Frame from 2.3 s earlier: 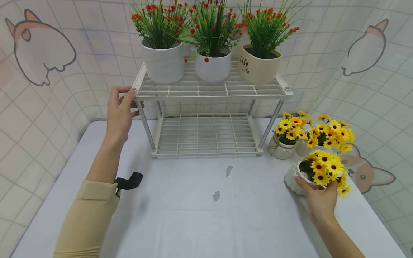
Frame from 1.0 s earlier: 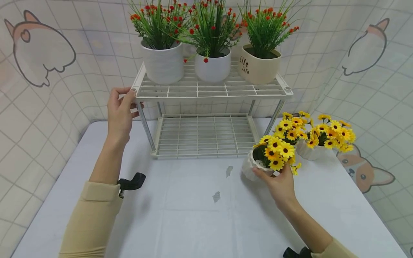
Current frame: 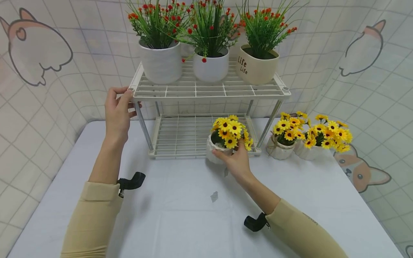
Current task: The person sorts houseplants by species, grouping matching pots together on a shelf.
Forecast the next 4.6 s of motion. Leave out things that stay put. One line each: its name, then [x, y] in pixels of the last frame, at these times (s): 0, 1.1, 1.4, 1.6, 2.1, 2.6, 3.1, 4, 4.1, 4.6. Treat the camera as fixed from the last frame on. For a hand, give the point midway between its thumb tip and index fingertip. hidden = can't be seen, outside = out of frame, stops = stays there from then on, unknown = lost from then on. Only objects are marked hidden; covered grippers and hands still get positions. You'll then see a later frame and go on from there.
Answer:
yellow flowers in textured white pot: [225, 141] [192, 135] [185, 132] [182, 131] [174, 127] [170, 127] stops
right hand: [221, 141] [190, 137] [185, 136] [183, 133] [177, 134] [179, 138] [198, 153] [258, 153] [266, 152] [282, 146]

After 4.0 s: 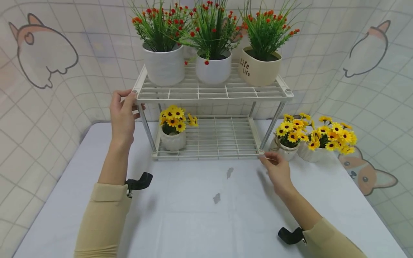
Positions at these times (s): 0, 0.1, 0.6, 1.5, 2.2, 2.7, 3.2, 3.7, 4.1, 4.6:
yellow flowers in twine-tied pot: [288, 138] [288, 138] [288, 138] [288, 139] [290, 143] [289, 150] [283, 159] [261, 159] [243, 152] [224, 139]
right hand: [260, 154] [269, 154] [285, 148] [285, 142] [285, 143] [286, 150] [278, 158] [256, 159] [238, 153] [223, 142]

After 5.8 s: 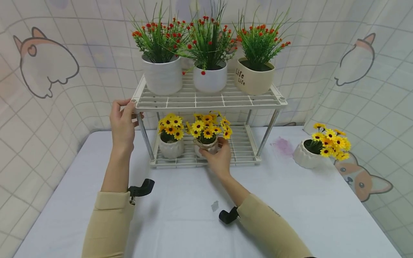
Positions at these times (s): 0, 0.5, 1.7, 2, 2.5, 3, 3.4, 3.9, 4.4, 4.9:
yellow flowers in ribbed white pot: [318, 148] [318, 148] [318, 148] [318, 147] [318, 148] [318, 147] [317, 149] [311, 154] [296, 157] [270, 155]
right hand: [208, 143] [208, 144] [292, 157] [304, 158] [308, 151] [310, 147] [309, 149] [305, 153] [289, 158] [265, 158]

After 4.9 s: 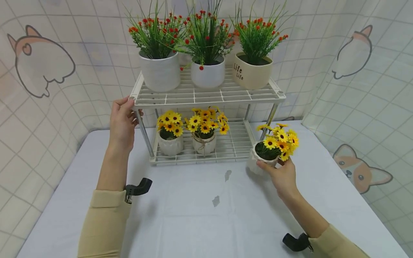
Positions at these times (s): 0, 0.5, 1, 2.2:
yellow flowers in ribbed white pot: [270, 150] [253, 145] [244, 139] [241, 131]
right hand: [264, 153] [249, 148] [239, 140] [237, 134]

